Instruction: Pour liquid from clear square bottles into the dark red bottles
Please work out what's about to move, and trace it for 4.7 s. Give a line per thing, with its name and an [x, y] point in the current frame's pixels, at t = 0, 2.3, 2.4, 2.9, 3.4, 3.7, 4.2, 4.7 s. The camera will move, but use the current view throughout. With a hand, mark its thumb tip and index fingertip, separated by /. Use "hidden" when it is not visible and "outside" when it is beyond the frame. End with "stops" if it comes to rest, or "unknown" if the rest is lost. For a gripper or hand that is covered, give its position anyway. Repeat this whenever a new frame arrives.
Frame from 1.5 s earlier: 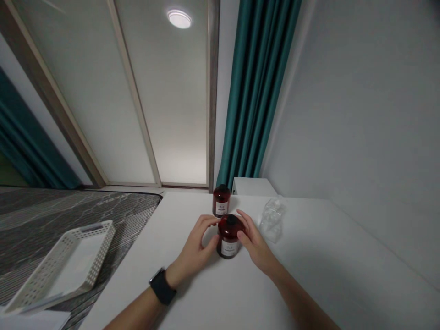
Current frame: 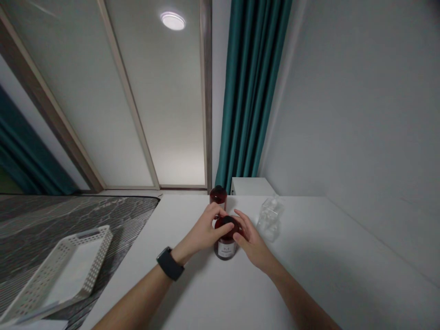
dark red bottle with white label: [226, 241] [214, 202] [212, 201] [189, 195] [179, 192] stops
dark red bottle with white label: [218, 199] [177, 197] [177, 196] [172, 196] [164, 194] stops
small black bottle cap: [228, 221] [213, 187] [212, 187] [187, 181] [177, 179] stops
left hand: [232, 224]/[227, 221] [180, 212]/[171, 196] [180, 212]/[172, 198] [173, 210]/[169, 200] [168, 207]/[164, 197] [167, 206]/[164, 196] [167, 206]/[164, 196] [159, 203]/[153, 192]
right hand: [234, 232]/[234, 211] [217, 217]/[219, 202] [215, 217]/[217, 202] [191, 210]/[194, 195] [183, 209]/[182, 194] stops

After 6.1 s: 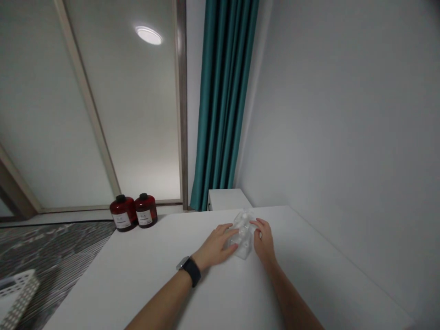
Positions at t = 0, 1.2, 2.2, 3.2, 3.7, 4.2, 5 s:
clear square bottle: [241, 244] [112, 245] [112, 242] [109, 240] stops
clear square bottle: [244, 225] [136, 241] [135, 237] stops
left hand: [236, 246]/[240, 230] [113, 256]/[110, 232] [109, 252]/[109, 234] [86, 244]/[85, 232] [158, 250]/[162, 249] [175, 262]/[179, 262] [177, 270]/[182, 265]
right hand: [257, 230]/[251, 222] [147, 251]/[142, 236] [145, 244]/[142, 226] [154, 244]/[153, 221] [184, 260]/[176, 249] [196, 263]/[187, 256] [200, 264]/[193, 257]

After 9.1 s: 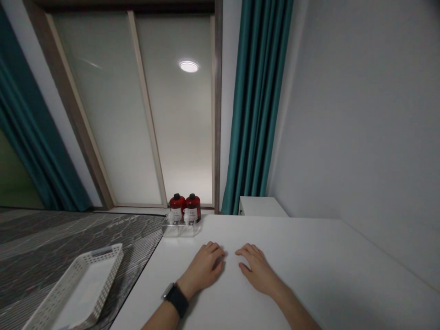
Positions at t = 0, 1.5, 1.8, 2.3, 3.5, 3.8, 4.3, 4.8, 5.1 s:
dark red bottle with white label: [192, 207] [192, 207] [192, 207] [192, 207] [192, 207] [192, 207] [196, 213] [219, 231] [236, 250]
clear square bottle: [188, 228] [188, 228] [188, 228] [188, 228] [192, 237] [191, 236] [193, 238] [194, 238] [198, 240]
small black bottle cap: [192, 196] [192, 196] [192, 196] [192, 196] [192, 196] [192, 196] [196, 200] [219, 215] [238, 232]
left hand: [221, 263]/[226, 260] [208, 258]/[212, 258] [201, 255]/[204, 256] [184, 236]/[185, 233] [195, 238]/[190, 225] [194, 238]/[191, 228] [193, 238]/[192, 231] [193, 237]/[194, 233] [195, 238]/[195, 233]
right hand: [243, 264]/[234, 257] [243, 264]/[235, 258] [241, 262]/[234, 257] [217, 243]/[213, 234] [206, 226]/[205, 216] [194, 205]/[200, 196] [193, 206]/[196, 201] [217, 223]/[218, 214] [238, 242]/[237, 227]

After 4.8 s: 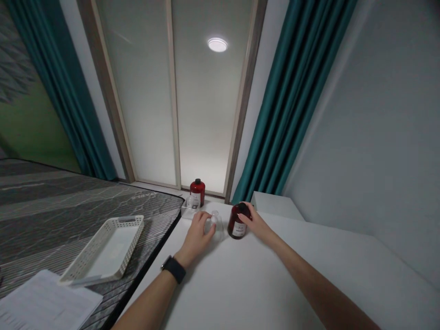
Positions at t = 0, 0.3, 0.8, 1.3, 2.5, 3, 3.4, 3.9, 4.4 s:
dark red bottle with white label: [239, 222] [258, 245] [265, 253] [266, 254] [266, 262] [261, 265] [260, 266] [257, 262] [261, 260]
clear square bottle: [214, 225] [217, 227] [230, 240] [238, 229] [247, 220] stops
small black bottle cap: [242, 206] [263, 228] [271, 237] [271, 237] [272, 245] [266, 247] [265, 249] [262, 248] [267, 244]
left hand: [213, 224]/[214, 220] [214, 224]/[215, 220] [225, 240]/[230, 226] [233, 229]/[235, 218] [264, 252]/[268, 240] [265, 250]/[272, 244] [264, 250]/[270, 246] [262, 249]/[262, 247] [262, 256]/[261, 238]
right hand: [238, 214]/[239, 205] [261, 238]/[259, 222] [269, 248]/[268, 230] [269, 249]/[268, 230] [273, 263]/[262, 235] [265, 276]/[256, 239] [255, 275]/[257, 240] [252, 276]/[258, 241] [259, 266]/[263, 237]

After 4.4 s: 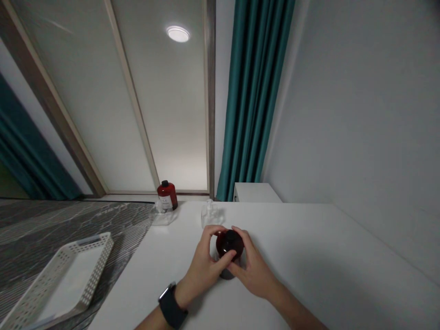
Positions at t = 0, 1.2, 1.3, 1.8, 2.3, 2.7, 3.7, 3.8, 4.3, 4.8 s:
small black bottle cap: [231, 237] [230, 233] [230, 233] [231, 234] [231, 234] [233, 231] [261, 226] stops
left hand: [229, 249]/[226, 232] [231, 248]/[227, 237] stops
right hand: [228, 259]/[231, 229] [243, 257]/[235, 232] [243, 257]/[236, 232] [243, 253]/[235, 232] [235, 236]/[229, 228] [235, 233]/[236, 220] [259, 228]/[259, 225] [260, 228]/[257, 225] [261, 228]/[259, 216] [255, 230]/[248, 221]

